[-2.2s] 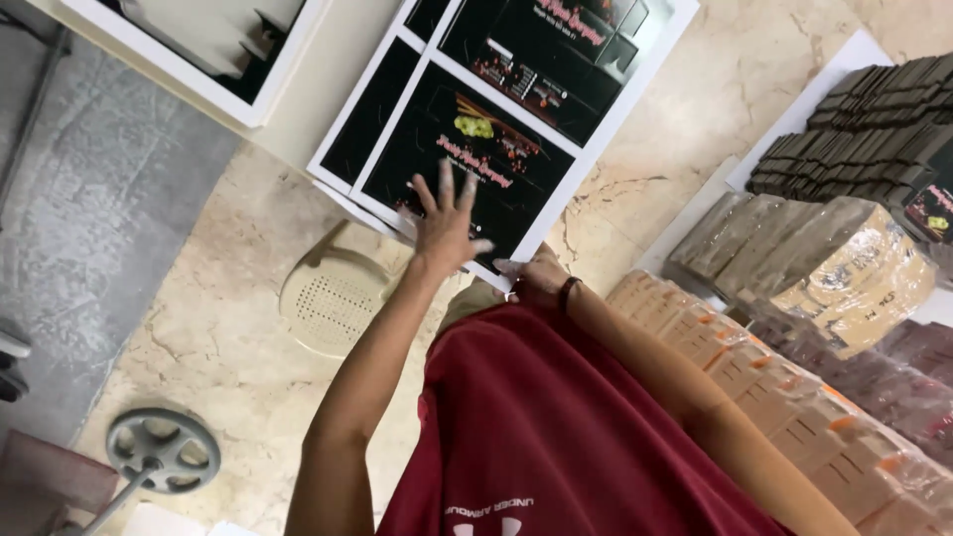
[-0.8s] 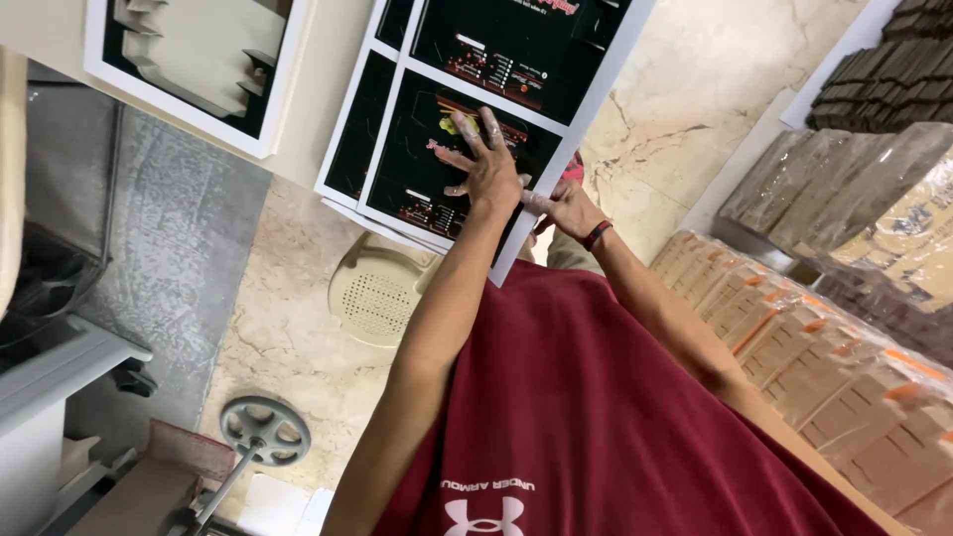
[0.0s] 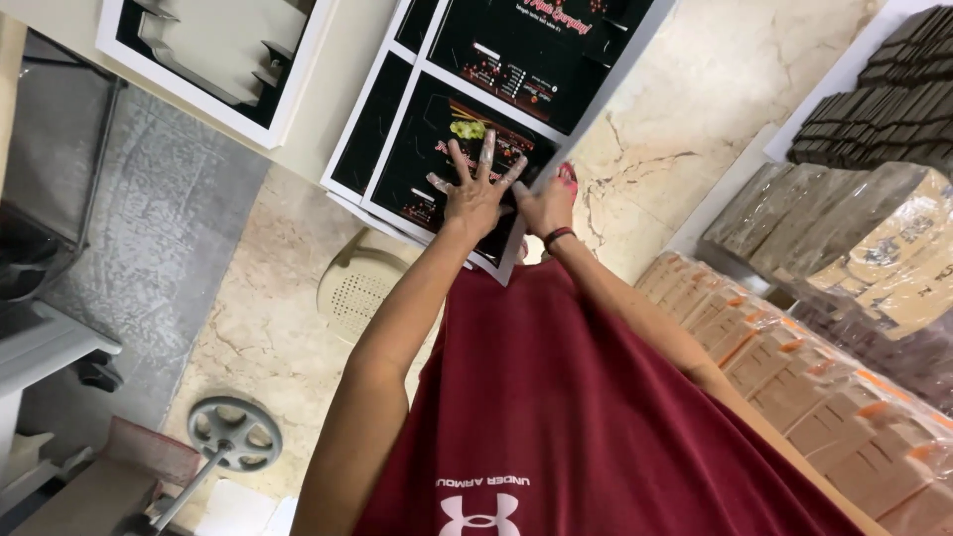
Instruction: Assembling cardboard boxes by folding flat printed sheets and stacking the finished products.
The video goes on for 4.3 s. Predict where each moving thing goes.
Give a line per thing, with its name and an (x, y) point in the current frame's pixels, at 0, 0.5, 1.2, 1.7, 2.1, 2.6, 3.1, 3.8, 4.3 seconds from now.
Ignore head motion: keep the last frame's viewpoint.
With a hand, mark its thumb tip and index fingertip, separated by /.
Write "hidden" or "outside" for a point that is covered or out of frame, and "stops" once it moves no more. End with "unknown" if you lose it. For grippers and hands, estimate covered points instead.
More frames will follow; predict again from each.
white-bordered die-cut sheet bundle: (491, 101) (498, 96) (525, 140) (483, 133) (483, 123) (466, 96) (466, 88) (471, 98) (477, 103)
left hand: (503, 208)/(521, 160) (502, 203)/(514, 171) (494, 64)/(480, 54) (440, 213)/(447, 221) (549, 196)/(561, 198) (604, 19)/(520, 7) (578, 58)/outside (565, 94)/(572, 4) (536, 91)/(598, 57)
right hand: (506, 187)/(531, 185) (516, 167)/(533, 155) (595, 160)/(597, 154) (504, 41)/(569, 24) outside (623, 32)/(637, 52) outside/(652, 49) (579, 88)/(578, 120) (578, 75)/(585, 119)

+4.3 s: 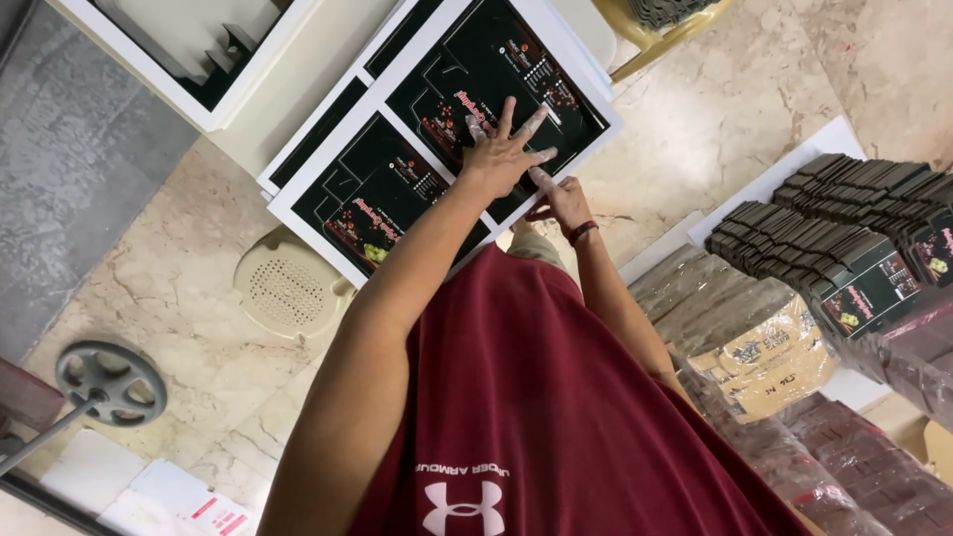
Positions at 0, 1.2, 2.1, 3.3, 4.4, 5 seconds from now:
bunch of black printed box blanks: hidden (495, 97) (594, 90) outside stops
left hand: (492, 168)/(552, 154) (590, 192)/(581, 140) (553, 194)/(534, 172) (397, 303)/(385, 301) (434, 265)/(417, 207) (419, 269)/(420, 200)
right hand: (529, 169)/(528, 206) (611, 130)/(617, 132) (636, 101)/(631, 123) (787, 41)/(770, 67) (499, 214)/(496, 243) (426, 265)/(441, 294)

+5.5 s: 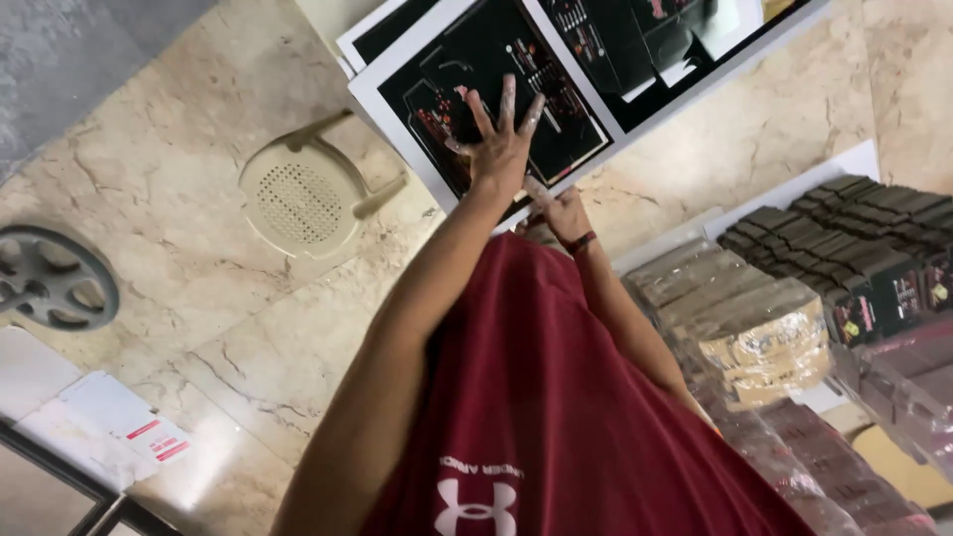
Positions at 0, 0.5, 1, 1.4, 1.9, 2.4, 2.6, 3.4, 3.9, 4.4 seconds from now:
white-bordered die-cut sheet bundle: (573, 67) (586, 57) (585, 57) (614, 39) (603, 35) outside outside outside outside outside
bunch of black printed box blanks: hidden hidden hidden (487, 127) (503, 121) (503, 121) (503, 121) (503, 121) (503, 121) (508, 111)
left hand: (495, 166)/(541, 95) (481, 189)/(409, 177) (472, 179)/(425, 194) (473, 178)/(437, 179) (481, 167)/(440, 167) outside outside outside outside (539, 155)/(469, 146)
right hand: (525, 180)/(526, 213) (757, 64)/(777, 52) (749, 14)/(751, 1) outside outside outside outside outside outside (573, 111)/(570, 53)

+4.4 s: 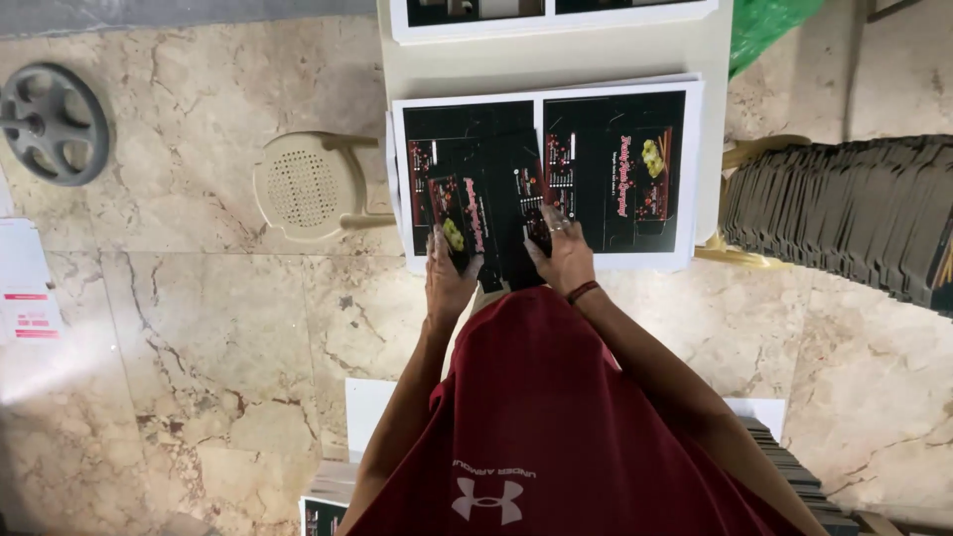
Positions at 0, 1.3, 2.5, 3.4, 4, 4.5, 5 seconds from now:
bunch of black printed box blanks: (488, 216) outside outside stops
white-bordered printed sheet bundle: (542, 179) (542, 179) (542, 179) (523, 173) (518, 165) (525, 166) (526, 162)
left hand: (483, 261)/(436, 224) (845, 274)/(831, 235) (622, 169)/(628, 139) (435, 122)/(428, 99) (415, 113)/(416, 110) (417, 118)/(420, 105) (399, 192)/(400, 193)
right hand: (527, 244)/(544, 203) outside outside (663, 233)/(679, 236) stops

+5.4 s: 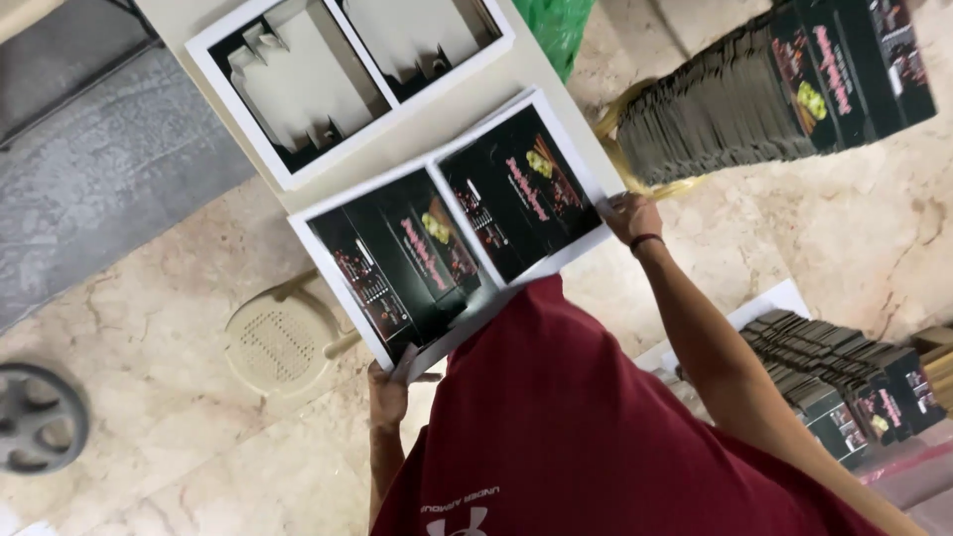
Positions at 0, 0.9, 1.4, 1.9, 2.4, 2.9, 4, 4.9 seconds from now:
white-bordered printed sheet bundle: (468, 223) (473, 266) (481, 267) (496, 253) (486, 244) (490, 241) stops
left hand: (418, 347)/(418, 341) (402, 366)/(371, 368) (402, 365)/(392, 362) (417, 340)/(376, 356) (600, 218)/(523, 182) (595, 224)/(524, 184) (565, 236)/(568, 191) (542, 247)/(569, 183)
right hand: (598, 204)/(607, 203) (619, 244)/(601, 252) (597, 253)/(594, 257) (612, 237)/(612, 237) (598, 231)/(625, 237) (587, 241)/(613, 237) (537, 147)/(551, 157) (620, 246)/(620, 261)

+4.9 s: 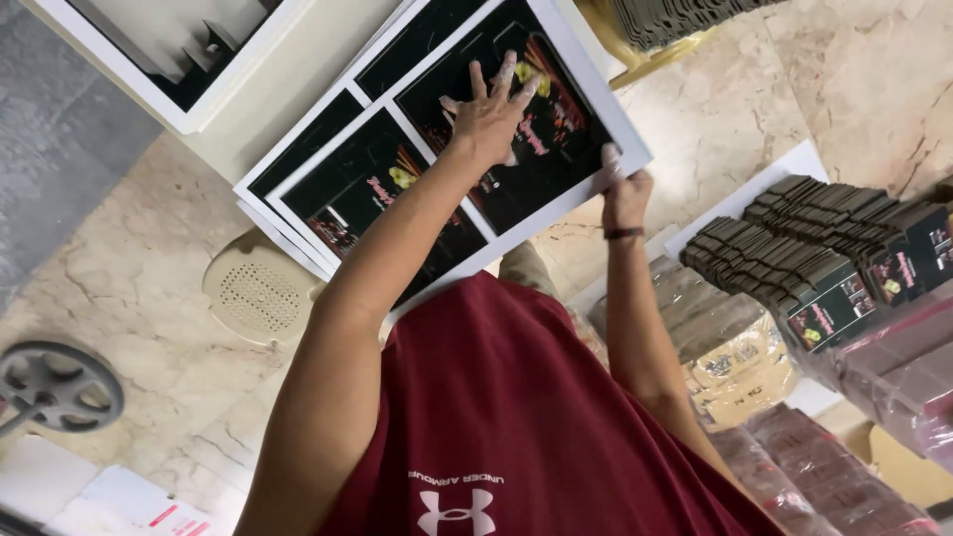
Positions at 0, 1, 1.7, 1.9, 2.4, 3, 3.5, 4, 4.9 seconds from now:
white-bordered printed sheet bundle: (439, 167) (463, 158) (458, 155) (455, 139) (453, 148) (461, 147) (460, 147) (450, 164) (460, 164)
left hand: (514, 162)/(538, 73) (570, 145)/(567, 64) (550, 150)/(575, 68) (524, 129)/(577, 71) (546, 106)/(574, 47) (545, 103)/(570, 51) (351, 150)/(329, 129) (407, 275)/(415, 202) (441, 263)/(455, 204)
right hand: (609, 147)/(610, 165) (576, 161)/(592, 194) (575, 142)/(571, 169) (573, 129)/(582, 159) (569, 137)/(564, 136) (580, 141)/(579, 151) (439, 275)/(456, 275) (426, 297)/(418, 305) (464, 267)/(463, 273)

